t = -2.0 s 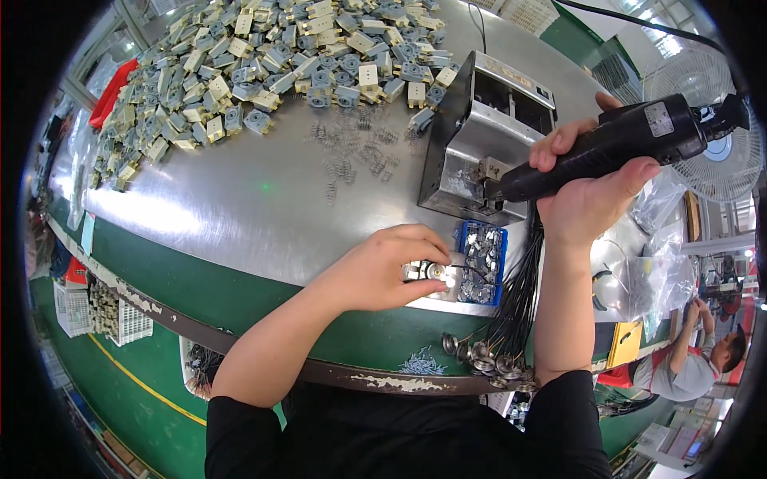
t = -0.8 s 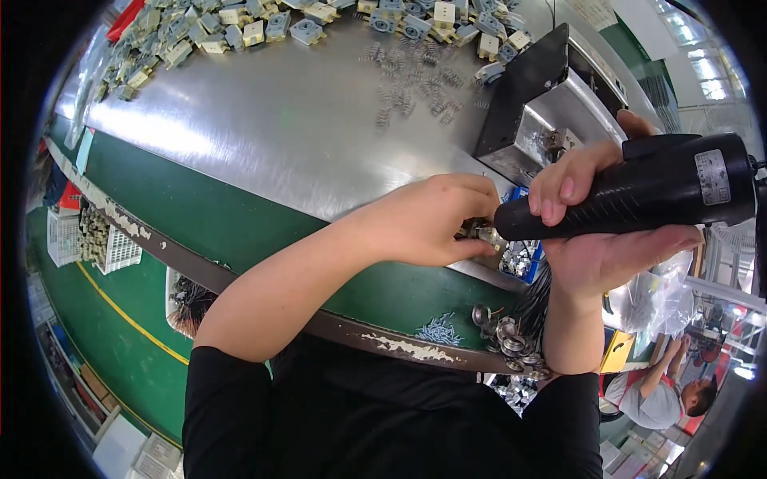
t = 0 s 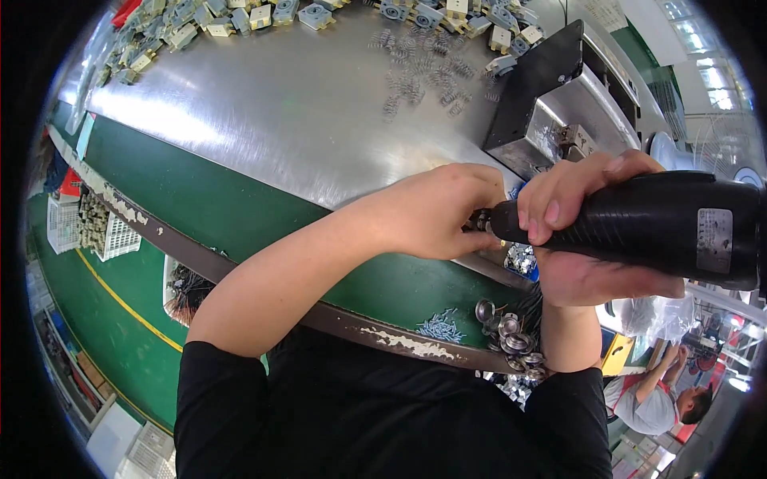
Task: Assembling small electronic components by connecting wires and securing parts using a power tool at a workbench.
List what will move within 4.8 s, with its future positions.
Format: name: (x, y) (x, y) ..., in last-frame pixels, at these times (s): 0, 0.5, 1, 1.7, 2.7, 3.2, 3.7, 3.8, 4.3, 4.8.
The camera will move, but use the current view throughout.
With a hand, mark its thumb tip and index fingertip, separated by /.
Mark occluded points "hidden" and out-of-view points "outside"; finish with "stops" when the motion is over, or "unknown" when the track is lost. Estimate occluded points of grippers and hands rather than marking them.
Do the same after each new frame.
black electric screwdriver: (635, 224) (672, 195) (670, 188) stops
assembled thermostat with black lead: (479, 223) (480, 219) (490, 237) (516, 247) hidden hidden hidden hidden hidden hidden
pile of grey and cream switch housings: (258, 12) (258, 12) (258, 12) (258, 12) (258, 12) outside outside outside outside outside
grey and cream switch housing: hidden hidden hidden hidden hidden hidden (183, 138) (185, 146) (210, 193) (210, 193)
left hand: (492, 246)/(491, 220) (484, 242)/(502, 214) (486, 263)/(499, 236) (524, 278)/(529, 239) (321, 160)/(316, 121) (144, 29)/(135, 32) (178, 29)/(162, 29) (187, 26)/(168, 26) (146, 19)/(132, 19) (166, 25)/(166, 37)
right hand: (678, 337)/(610, 154) (726, 283)/(666, 91) (582, 225)/(586, 194) (523, 259)/(539, 233) (672, 244)/(677, 241) (664, 289)/(673, 285) (645, 258)/(654, 251) (642, 252)/(650, 245) (656, 284)/(659, 276) (639, 297)/(649, 290)

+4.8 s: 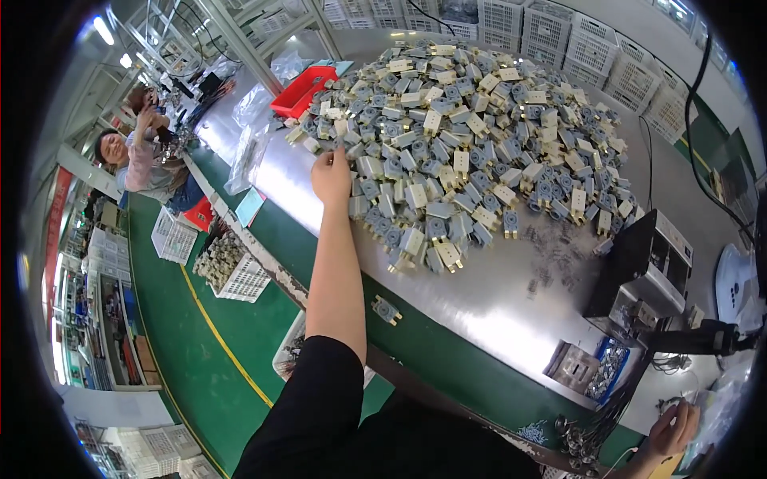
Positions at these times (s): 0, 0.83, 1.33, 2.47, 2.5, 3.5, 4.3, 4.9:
grey and cream switch housing: (386, 310) (379, 318) (486, 251) (567, 368) (568, 371) (591, 368) (601, 379) hidden
metal disc sensor with black lead: hidden hidden hidden hidden hidden hidden (597, 415) (593, 375)
left hand: (342, 149)/(339, 156) (399, 329)/(387, 311) (502, 275)/(502, 246) (572, 369)/(591, 362) (571, 371)/(590, 361) (569, 375)/(586, 367) (603, 440)/(621, 411) (600, 363)/(580, 377)
right hand: (680, 409)/(687, 403) (670, 421)/(675, 415) (629, 392)/(634, 386) (648, 394)/(650, 391) (649, 395)/(651, 392) (639, 376)/(642, 367) (636, 381)/(637, 373) (606, 386)/(607, 380)

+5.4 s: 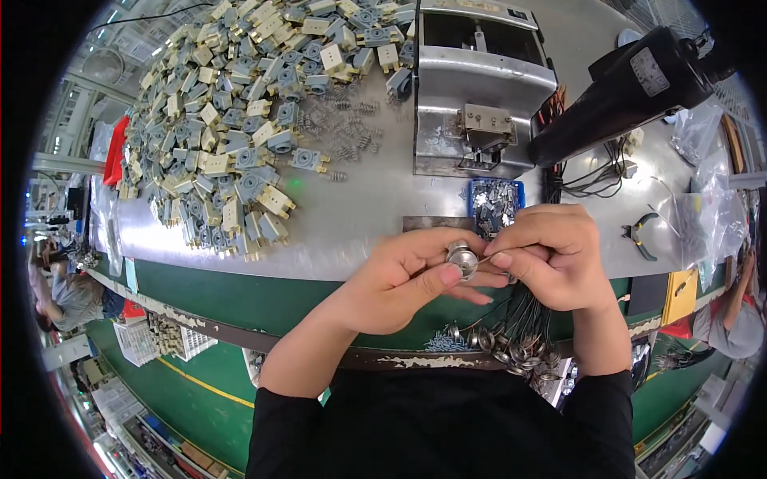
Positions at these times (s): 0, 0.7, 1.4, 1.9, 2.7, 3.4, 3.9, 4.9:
metal disc sensor with black lead: (461, 261) (459, 291) (459, 260) (470, 265) (458, 271) (454, 244) (483, 262) (492, 277)
left hand: (459, 267)/(485, 244) (461, 320)/(453, 282) (438, 255)/(448, 253) (464, 272)/(482, 262) (456, 275)/(466, 265) (462, 254)/(464, 254) (441, 255)/(440, 239) (329, 187)/(325, 175)
right hand: (495, 259)/(494, 250) (482, 288)/(494, 282) (489, 271)/(479, 252) (503, 272)/(483, 247) (501, 270)/(472, 253) (491, 258)/(468, 229) (513, 274)/(497, 238) (516, 232)/(520, 227)

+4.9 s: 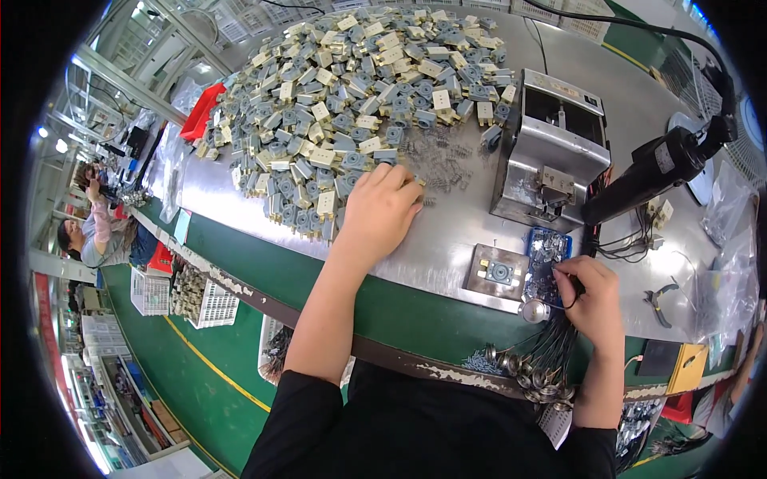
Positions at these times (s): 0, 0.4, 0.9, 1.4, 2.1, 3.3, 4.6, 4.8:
metal disc sensor with black lead: (533, 310) (528, 317) (519, 306) (506, 276) (501, 263) (508, 263) (508, 244) (508, 243)
small coil springs: (427, 201) (434, 203) (456, 221) (497, 243) (501, 244) (506, 234) (504, 223) (504, 230)
left hand: (417, 206)/(417, 195) (429, 215)/(432, 203) (445, 224)/(448, 217) (489, 243)/(491, 243) (490, 239)/(495, 241) (495, 230)/(496, 218) (495, 229)/(494, 217) (491, 241)/(494, 227)
right hand: (559, 276)/(563, 272) (556, 288)/(557, 281) (549, 288)/(541, 276) (534, 277)/(516, 261) (522, 265)/(512, 248) (525, 267)/(519, 247) (528, 250)/(515, 226) (528, 249)/(515, 226)

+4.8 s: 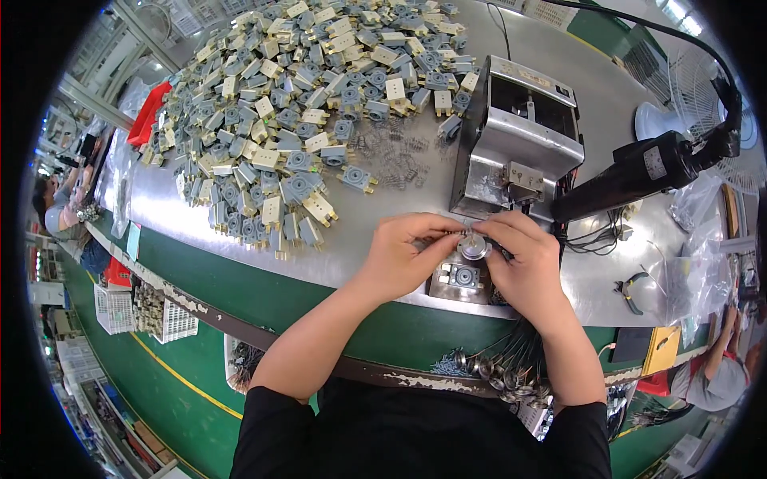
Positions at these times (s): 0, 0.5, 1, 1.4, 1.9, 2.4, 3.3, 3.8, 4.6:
metal disc sensor with black lead: (472, 245) (466, 250) (470, 260) (454, 274) (454, 274) (454, 274) (454, 274) (454, 274) (537, 268)
small coil springs: (467, 230) (455, 226) (450, 216) (460, 231) (463, 233) (469, 234) hidden hidden hidden
left hand: (453, 241)/(456, 227) (452, 238)/(450, 218) (446, 227)/(442, 205) (452, 239)/(447, 217) (452, 240)/(448, 219) (446, 246)/(449, 242) (442, 242)/(439, 228) (443, 245)/(451, 230) (462, 285)/(466, 270)
right hand: (493, 249)/(479, 226) (478, 257)/(477, 241) (484, 262)/(480, 242) (472, 247)/(476, 232) (477, 241)/(477, 229) (480, 231)/(494, 245) (465, 257)/(464, 238) (476, 266)/(479, 247) (556, 271)/(530, 268)

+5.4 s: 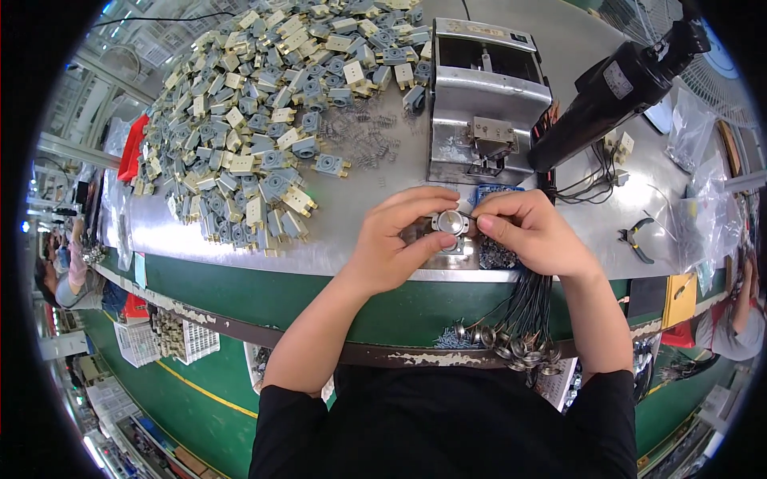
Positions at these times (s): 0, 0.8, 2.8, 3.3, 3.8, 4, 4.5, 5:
black electric screwdriver: (598, 107) (598, 107) (598, 107) (598, 107) (598, 107) (591, 111) (569, 56) (559, 58)
grey and cream switch housing: (447, 223) (445, 244) (445, 241) (444, 243) (446, 241) (447, 245) stops
metal disc sensor with black lead: (451, 222) (451, 244) stops
left hand: (450, 242)/(454, 204) (453, 257)/(456, 230) (453, 259)/(452, 231) (453, 258)/(448, 232) (454, 254)/(460, 231) stops
right hand: (477, 224)/(470, 230) (475, 241)/(478, 237) (471, 226)/(458, 200) (469, 237)/(454, 201) (559, 202)/(583, 152) (648, 132)/(607, 74) (666, 66)/(553, 12) (653, 60)/(544, 12)

